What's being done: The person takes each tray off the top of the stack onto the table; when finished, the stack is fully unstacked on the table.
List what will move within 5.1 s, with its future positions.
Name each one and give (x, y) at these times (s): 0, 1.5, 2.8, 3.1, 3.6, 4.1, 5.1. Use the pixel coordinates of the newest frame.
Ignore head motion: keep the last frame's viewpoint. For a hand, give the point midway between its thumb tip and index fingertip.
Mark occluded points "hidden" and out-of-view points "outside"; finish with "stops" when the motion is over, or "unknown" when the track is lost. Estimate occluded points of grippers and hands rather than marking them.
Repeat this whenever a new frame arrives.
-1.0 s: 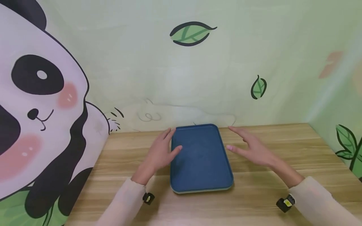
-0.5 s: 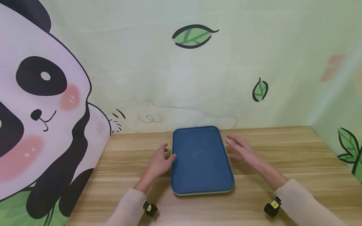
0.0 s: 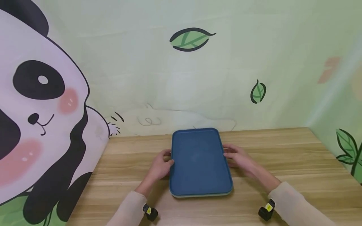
dark blue tray: (200, 161) (200, 161) (197, 160) (197, 160) (196, 157) (182, 151) (138, 162)
left hand: (171, 152) (173, 157) (171, 155) (171, 154) (169, 151) (156, 149) (118, 158)

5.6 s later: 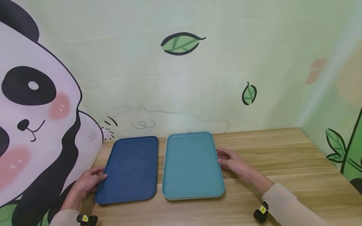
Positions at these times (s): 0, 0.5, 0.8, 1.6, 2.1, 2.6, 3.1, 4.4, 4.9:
left hand: (110, 167) (107, 167) (106, 167) (105, 169) (104, 169) (104, 165) (128, 148) (164, 156) (165, 157)

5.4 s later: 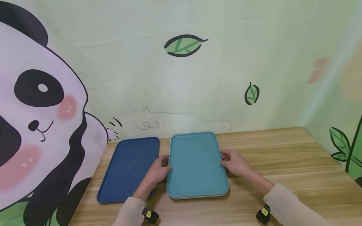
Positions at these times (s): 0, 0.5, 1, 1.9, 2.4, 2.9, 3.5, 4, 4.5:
teal tray: (196, 164) (196, 164) (195, 164) (184, 164) (182, 164) (182, 164) (182, 163) (182, 163) (184, 161)
left hand: (169, 157) (169, 157) (169, 157) (158, 157) stops
right hand: (215, 154) (215, 154) (214, 154) (205, 154) (203, 154) (201, 156) (202, 151) (202, 153) (204, 149)

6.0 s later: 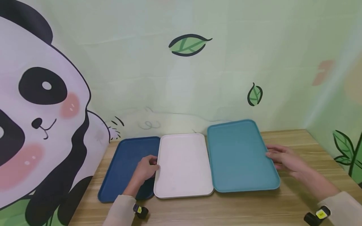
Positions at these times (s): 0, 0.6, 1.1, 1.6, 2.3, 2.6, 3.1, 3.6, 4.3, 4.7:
right hand: (256, 147) (255, 149) (254, 150) (253, 153) (231, 148) (212, 154) (204, 159) (204, 161) (205, 160) (206, 156)

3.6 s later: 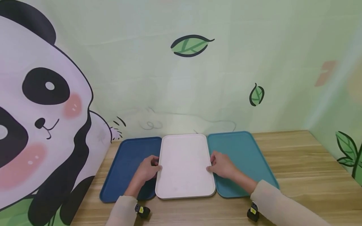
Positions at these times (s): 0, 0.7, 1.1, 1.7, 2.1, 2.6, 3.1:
white tray: (185, 166) (185, 166) (186, 165) (185, 163) (187, 163) (200, 159) hidden
right hand: (205, 161) (207, 161) (207, 157) (204, 155) (206, 153) (217, 147) unknown

